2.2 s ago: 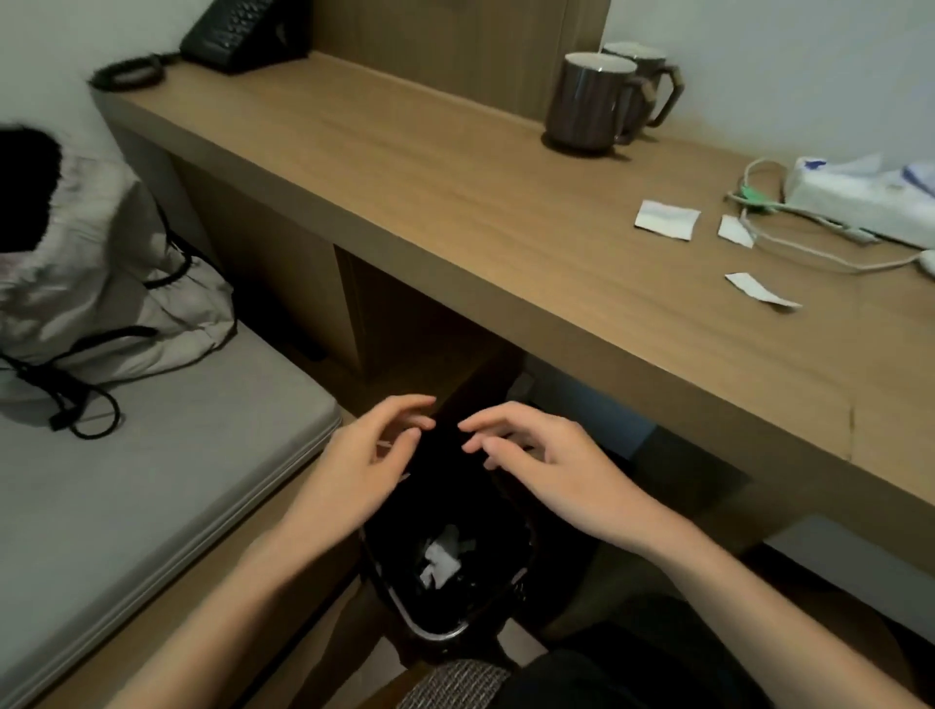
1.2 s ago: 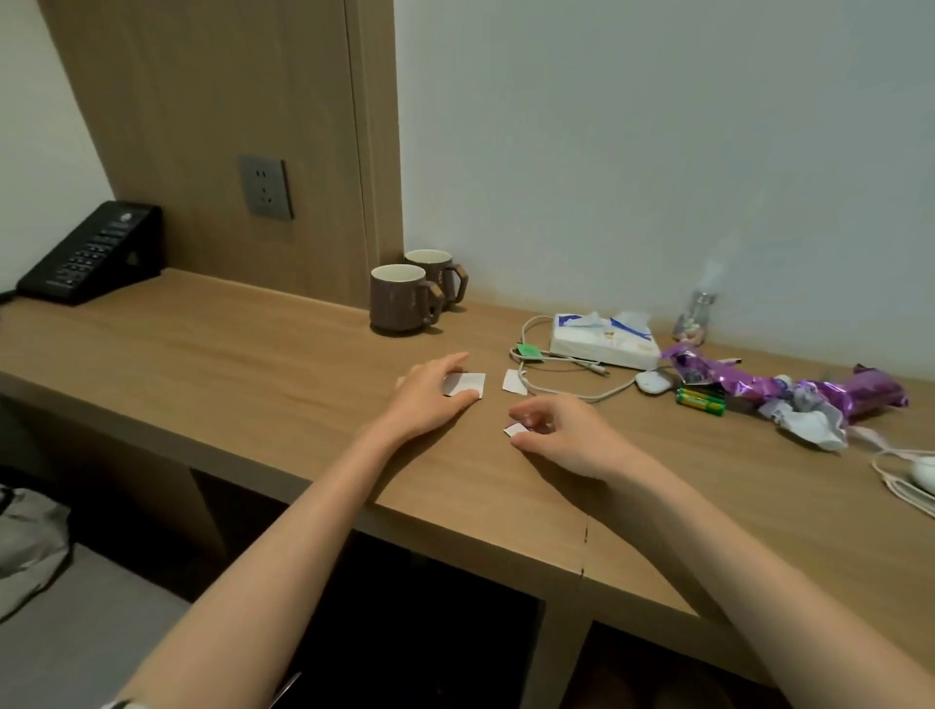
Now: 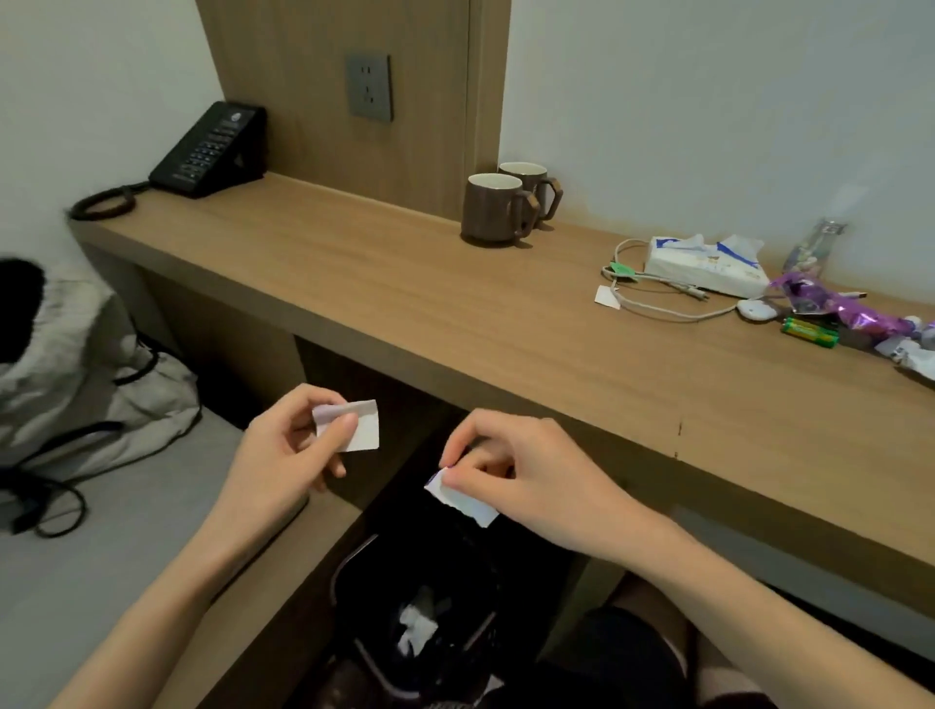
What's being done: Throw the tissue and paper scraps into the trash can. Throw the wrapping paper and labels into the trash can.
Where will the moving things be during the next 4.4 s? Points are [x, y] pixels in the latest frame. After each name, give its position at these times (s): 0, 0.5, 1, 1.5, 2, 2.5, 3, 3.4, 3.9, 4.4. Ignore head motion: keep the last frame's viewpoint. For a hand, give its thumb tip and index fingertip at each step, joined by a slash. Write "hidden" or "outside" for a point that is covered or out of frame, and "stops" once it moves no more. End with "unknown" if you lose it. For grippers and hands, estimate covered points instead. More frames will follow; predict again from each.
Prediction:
square white paper scrap: [349, 425] [388, 549] hidden hidden hidden hidden hidden hidden hidden hidden
oblong white paper scrap: [463, 498] [438, 546] hidden hidden hidden hidden hidden hidden hidden hidden
small white paper scrap with purple edge: [606, 297] [606, 297] [606, 297] [606, 297] [606, 297] [630, 301] [653, 306] [631, 253] [662, 277] [613, 251]
white charging cable: [643, 307] [643, 307] [643, 307] [643, 307] [643, 307] [664, 306] [675, 314] [678, 313] [675, 319] [661, 306]
left hand: [355, 418]/[357, 413] [383, 536]/[391, 540] [392, 525]/[400, 502] [502, 309]/[520, 270] [620, 307]/[607, 262] [624, 294]/[620, 267] [652, 296]/[649, 284] [625, 241]/[623, 254] [664, 267]/[658, 279] [610, 240]/[606, 247]
right hand: [440, 469]/[446, 467] [431, 527]/[425, 531] [430, 518]/[423, 515] [598, 342]/[578, 325] [680, 315]/[669, 299] [705, 317]/[697, 312] [736, 326]/[723, 322] [746, 323]/[733, 322] [740, 324]/[729, 320] [726, 285]/[718, 294]

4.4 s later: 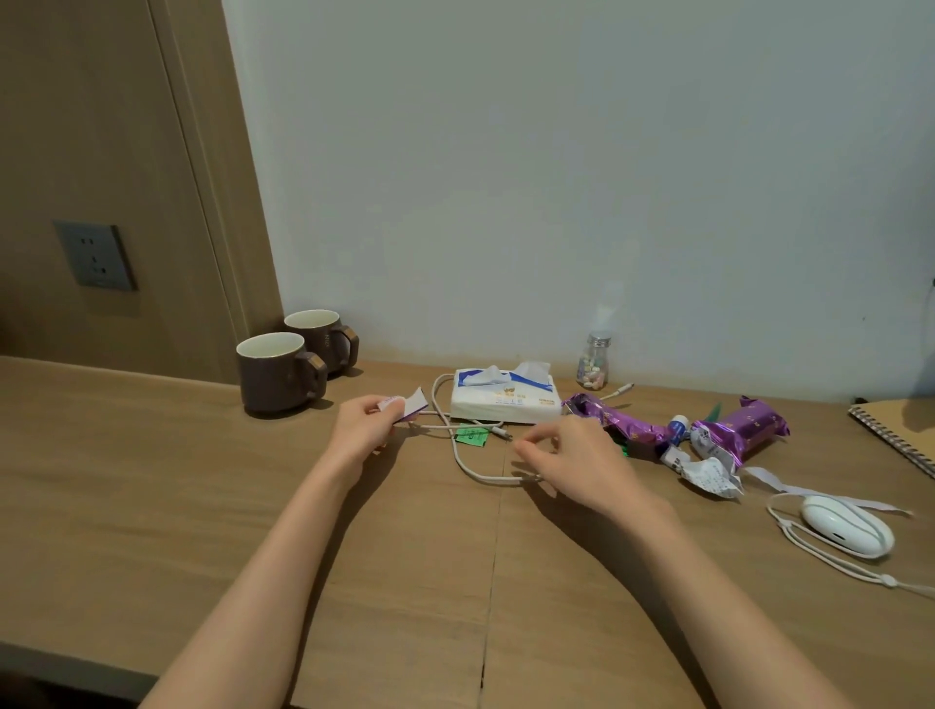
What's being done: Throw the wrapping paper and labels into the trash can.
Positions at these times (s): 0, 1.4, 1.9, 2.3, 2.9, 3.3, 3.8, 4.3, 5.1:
small white paper scrap with purple edge: [411, 403] [434, 415] [346, 425] outside outside hidden hidden hidden hidden
green label: [470, 436] [497, 461] [465, 426] [275, 704] outside outside stops
crumpled white paper: [709, 474] [709, 474] [709, 474] [709, 474] [709, 474] [709, 474] [709, 474] [709, 474] [707, 507]
left hand: [400, 397]/[402, 401] [424, 402]/[427, 403] [327, 417]/[337, 416] outside outside outside [284, 674]/[313, 609] [680, 473]/[689, 449] [738, 529]/[719, 487]
right hand: [513, 438]/[511, 443] [478, 465]/[487, 446] [438, 440]/[419, 427] outside outside outside [488, 653]/[458, 614] [821, 502]/[800, 471] [837, 501]/[805, 516]

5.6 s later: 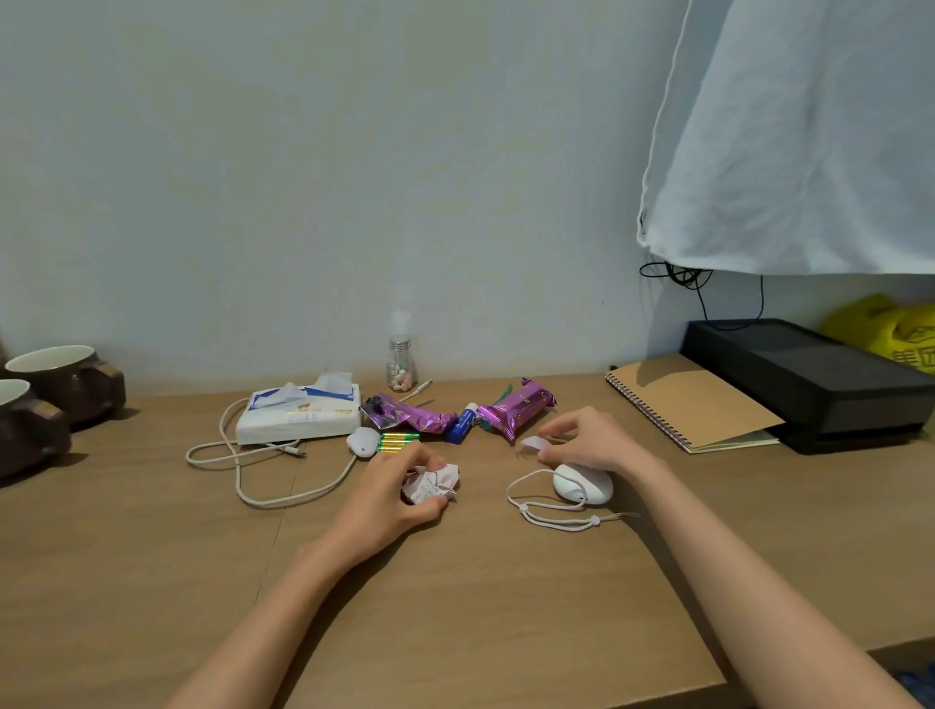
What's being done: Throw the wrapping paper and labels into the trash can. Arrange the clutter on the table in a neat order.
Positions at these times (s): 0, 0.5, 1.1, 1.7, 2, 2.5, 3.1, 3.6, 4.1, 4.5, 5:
crumpled white paper: [431, 482] [407, 453] [332, 421] [299, 417] [153, 481] outside outside outside outside outside hidden
long white paper strip: [536, 443] [525, 397] [443, 407] [443, 380] [330, 452] outside outside outside outside hidden hidden
empty purple wrapper: [408, 417] [408, 417] [407, 415] [385, 363] [263, 408] outside outside outside outside outside hidden
left hand: [450, 496]/[441, 472] [421, 450]/[422, 422] [344, 415]/[337, 387] [319, 412]/[313, 381] [182, 479]/[186, 425] outside outside outside outside outside [61, 662]/[95, 594]
right hand: [537, 457]/[536, 436] [523, 397]/[517, 406] [431, 428]/[431, 408] [417, 390]/[424, 393] [302, 456]/[304, 459] outside outside outside outside outside [316, 596]/[275, 584]

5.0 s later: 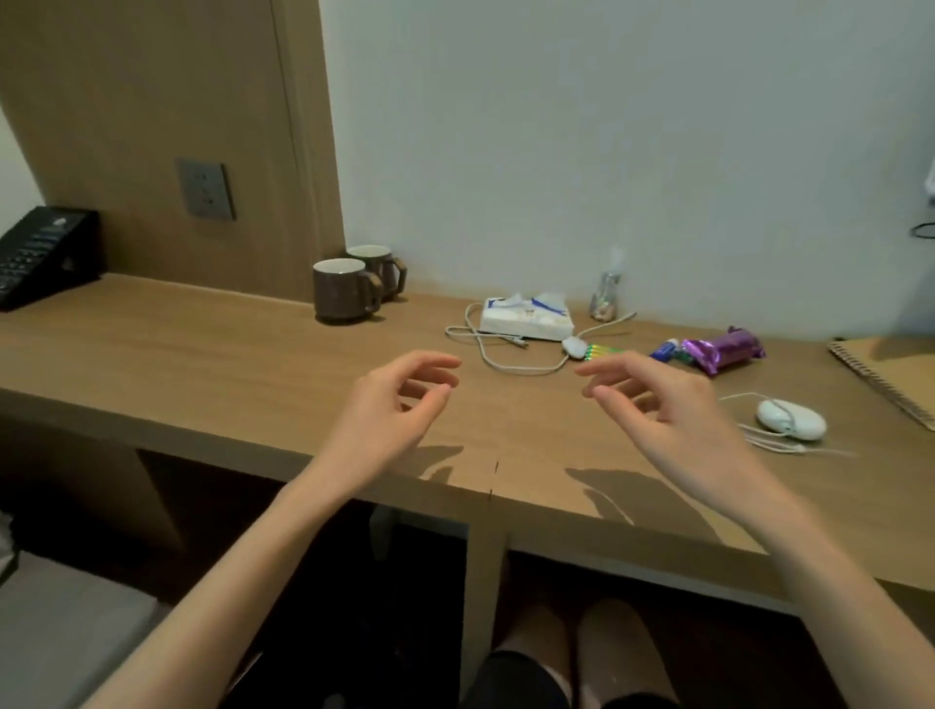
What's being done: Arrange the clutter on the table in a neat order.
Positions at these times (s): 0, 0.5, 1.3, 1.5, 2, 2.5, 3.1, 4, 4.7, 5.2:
white charging cable: [486, 358] [486, 358] [481, 332] [520, 303] stops
purple snack pack: [723, 349] [723, 349] [723, 349] [697, 350] [696, 358] [755, 345] [741, 329] [764, 298] stops
white earbud case: [790, 420] [785, 417] [705, 382] [717, 387] stops
teal hair clip: [682, 355] [682, 355] [682, 355] [682, 355] [682, 355] [694, 336] [692, 331] [664, 321] stops
white and blue tissue pack: [526, 317] [526, 317] [526, 317] [526, 317] [526, 317] [526, 317] [526, 317] [526, 317] [518, 318] [573, 265]
left hand: [452, 384]/[465, 357] [558, 376]/[556, 343] [517, 359]/[541, 350] [529, 354]/[546, 330] [640, 325]/[643, 305] [698, 345]/[699, 320] [664, 334]/[681, 326] [608, 295]/[612, 277] [516, 315]/[487, 302] [531, 259]/[517, 242]
right hand: [593, 390]/[571, 374] [760, 426]/[761, 390] [683, 380]/[679, 359] [716, 345]/[697, 325] [709, 357]/[696, 329] [769, 346]/[762, 322] [753, 341]/[750, 305] [705, 313]/[693, 294] [530, 330]/[528, 302] [586, 296]/[578, 268]

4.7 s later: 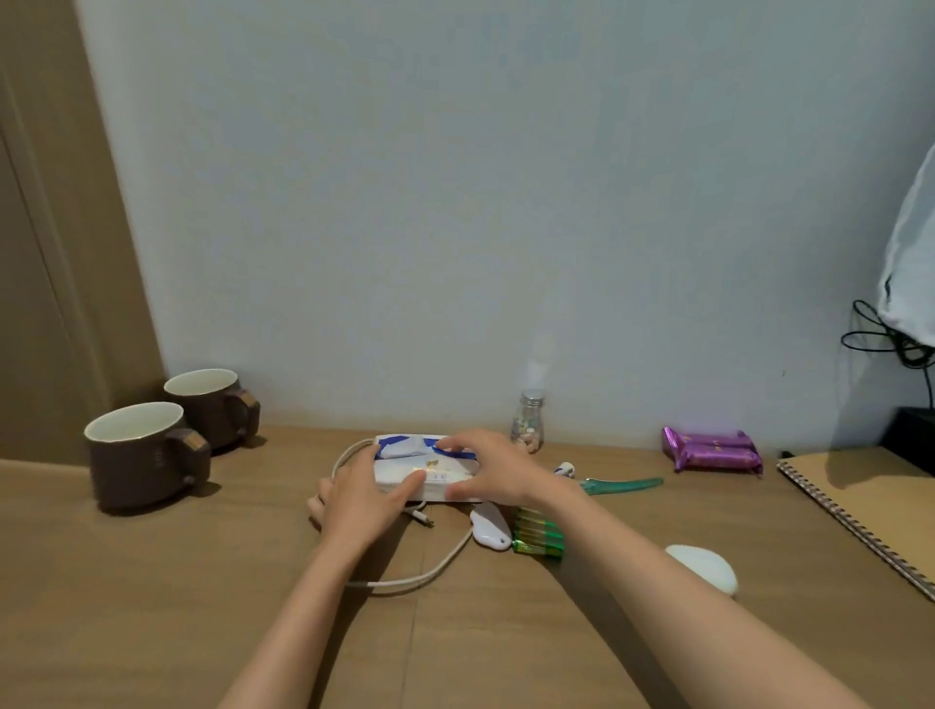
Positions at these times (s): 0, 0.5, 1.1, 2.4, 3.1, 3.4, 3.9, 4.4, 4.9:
white earbud case: [703, 569] [703, 569] [703, 569] [703, 569] [703, 569] [703, 569] [703, 569] [697, 573] [718, 551]
teal hair clip: [621, 484] [621, 484] [621, 484] [621, 484] [688, 463] [724, 477] [705, 473] [758, 480] [758, 480]
white and blue tissue pack: [424, 465] [490, 403] [637, 424] [631, 458] stops
left hand: [420, 466]/[381, 442] [432, 403]/[412, 375] [610, 496]/[591, 462] [559, 482]/[557, 447] [545, 475]/[549, 439] [615, 479]/[623, 447] [622, 485]/[625, 448] [590, 472]/[596, 450] [669, 584]/[662, 559]
right hand: [441, 488]/[436, 441] [512, 447]/[497, 405] [653, 450]/[643, 417] [617, 476]/[604, 458] [699, 467]/[686, 459] [735, 475]/[725, 466] [715, 476]/[711, 469] [698, 553]/[675, 540] [716, 566]/[697, 527]

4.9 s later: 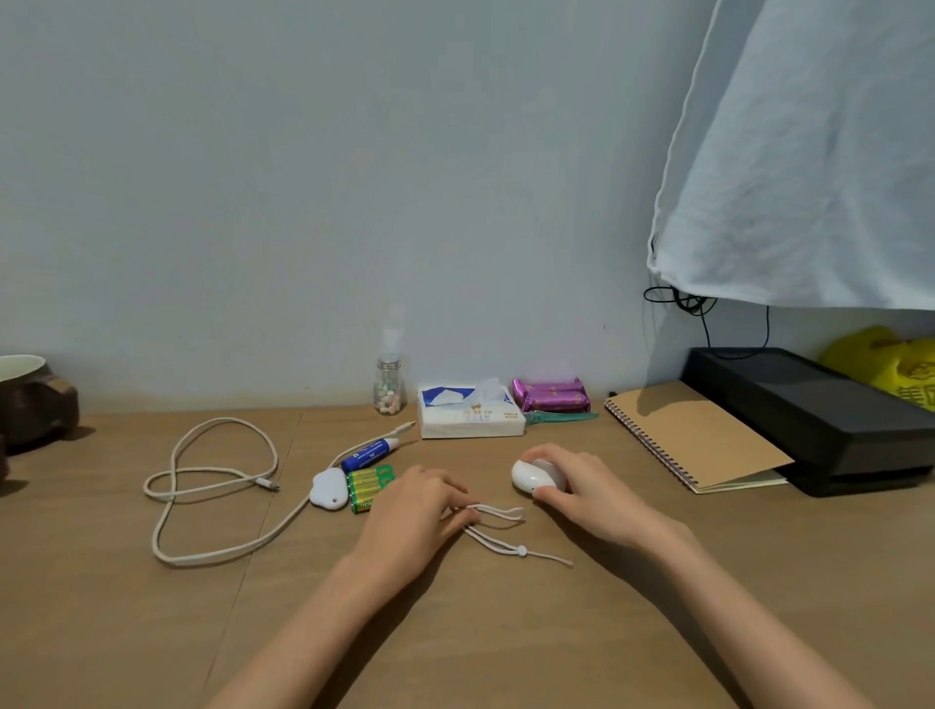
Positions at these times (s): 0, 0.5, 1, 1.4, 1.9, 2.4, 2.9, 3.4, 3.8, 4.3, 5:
white earbud case: [536, 475] [547, 425] stops
white lanyard: [491, 532] [476, 516] [466, 513] stops
small white plastic tag: [329, 488] [329, 488] [329, 488] [323, 486] [302, 483] [283, 479] [265, 472] stops
blue lip balm tube: [370, 453] [370, 453] [370, 453] [346, 457] [373, 452] [374, 449] [409, 435] [406, 414] [409, 411] [403, 402] [403, 402]
pack of green batteries: [370, 487] [370, 487] [370, 487] [370, 487] [370, 487] [370, 487] [370, 487] [370, 487] [370, 487] [367, 481] [380, 421]
left hand: [487, 506]/[488, 488] [463, 491]/[468, 474] [421, 484]/[449, 449] [357, 488]/[344, 443] [323, 483]/[318, 446] [309, 465]/[290, 442] [381, 402]/[361, 368] [382, 395]/[375, 380] [383, 396]/[379, 387] [358, 408]/[373, 389] [365, 422]/[374, 403]
right hand: [532, 487]/[519, 458] [550, 431]/[542, 411] [541, 425]/[532, 400] [383, 450]/[367, 442] [382, 454]/[370, 441] [392, 442]/[371, 442] [400, 443]/[391, 416] [405, 424]/[401, 403] [407, 421]/[403, 398] [364, 499]/[347, 466] [377, 425]/[374, 411]

